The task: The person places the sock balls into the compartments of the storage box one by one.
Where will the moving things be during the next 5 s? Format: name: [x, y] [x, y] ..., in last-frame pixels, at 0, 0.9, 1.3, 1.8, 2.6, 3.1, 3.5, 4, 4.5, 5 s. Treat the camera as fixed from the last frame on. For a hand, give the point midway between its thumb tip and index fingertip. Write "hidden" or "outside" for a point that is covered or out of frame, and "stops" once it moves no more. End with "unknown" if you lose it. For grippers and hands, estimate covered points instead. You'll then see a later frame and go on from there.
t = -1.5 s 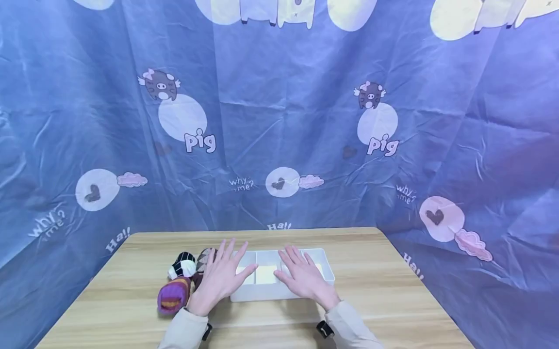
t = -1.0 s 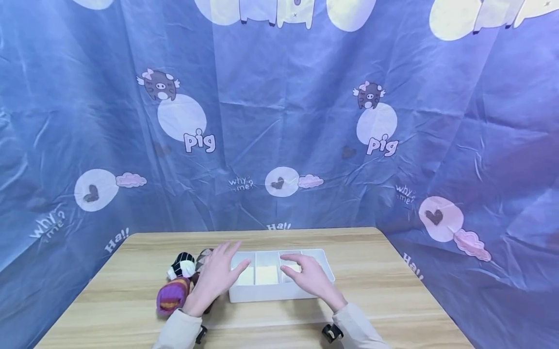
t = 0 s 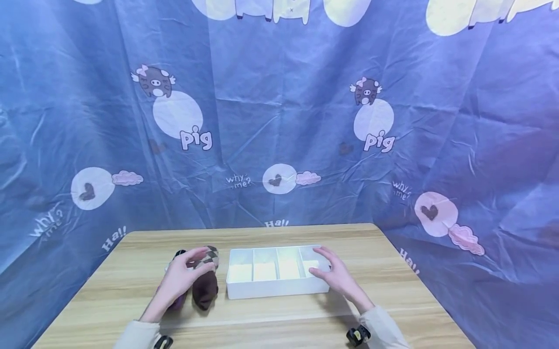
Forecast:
purple and orange striped sock ball: [176, 302] [176, 302] [176, 302] [176, 302] [170, 297] [172, 295] [171, 296] [171, 289] [179, 273] [191, 265]
left hand: [214, 258] [183, 271] [180, 275] [180, 284] [180, 287] [181, 288] [181, 289] [179, 280] [183, 263] [197, 255]
right hand: [317, 261] [327, 265] stops

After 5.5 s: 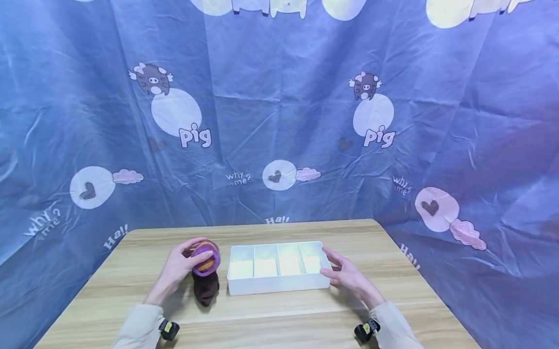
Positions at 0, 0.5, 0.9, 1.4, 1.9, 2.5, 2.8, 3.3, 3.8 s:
purple and orange striped sock ball: [204, 258] [217, 255] [227, 256] [236, 256] [242, 258] [244, 261] [244, 262] [244, 266] [243, 267]
left hand: [211, 249] [224, 246] [235, 250] [245, 252] [252, 254] [255, 259] [255, 258] [252, 259] [244, 256]

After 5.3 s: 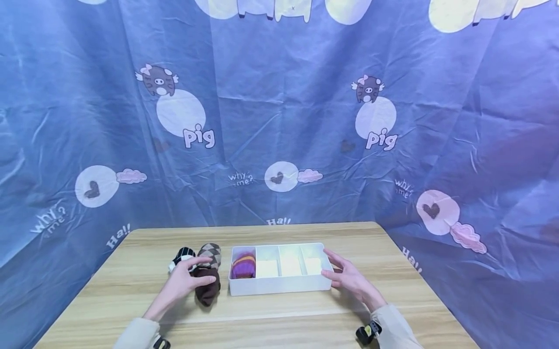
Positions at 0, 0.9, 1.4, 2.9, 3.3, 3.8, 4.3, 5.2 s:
dark brown sock ball: [207, 287] [208, 286] [211, 287] [215, 270] [216, 263] [228, 256] [244, 255] [266, 258]
left hand: [215, 271] [217, 280] [219, 283] [221, 265] [222, 257] [235, 251] [252, 249] [276, 256]

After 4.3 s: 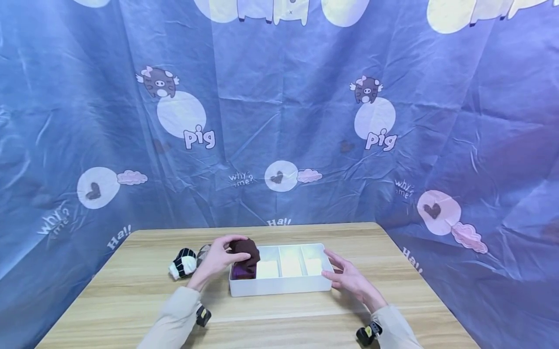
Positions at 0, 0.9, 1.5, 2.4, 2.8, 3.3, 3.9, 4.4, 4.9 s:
dark brown sock ball: [245, 255] [267, 258] [270, 266] stops
left hand: [252, 249] [276, 256] [276, 263] [262, 251] [248, 251] [232, 250] [216, 250] [201, 251] [192, 250]

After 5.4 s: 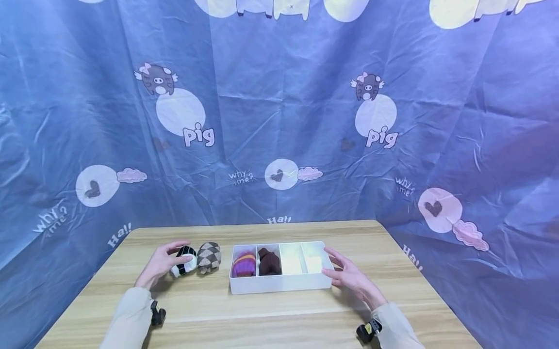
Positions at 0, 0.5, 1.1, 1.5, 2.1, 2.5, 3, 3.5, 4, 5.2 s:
black and white sock ball: [183, 261] [184, 261] [181, 261] [181, 255] [199, 247] [207, 245] [221, 246] [235, 249] [250, 249] [286, 249]
left hand: [192, 252] [194, 257] [188, 255] [185, 247] [201, 240] [209, 238] [225, 239] [238, 243] [252, 241] [291, 250]

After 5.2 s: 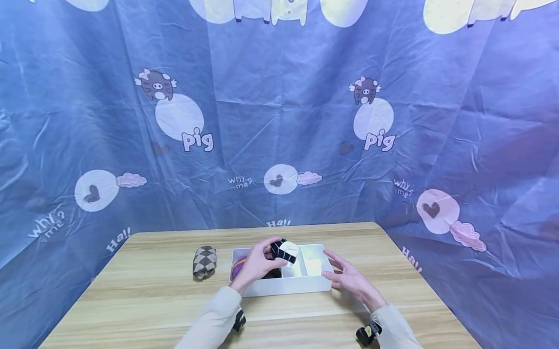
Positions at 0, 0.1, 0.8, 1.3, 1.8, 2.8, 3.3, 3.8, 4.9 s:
black and white sock ball: [285, 252] [287, 253] [291, 261] [292, 263] stops
left hand: [290, 253] [292, 254] [298, 260] [299, 263] [296, 265] [280, 259] [260, 257] [238, 258] [208, 251]

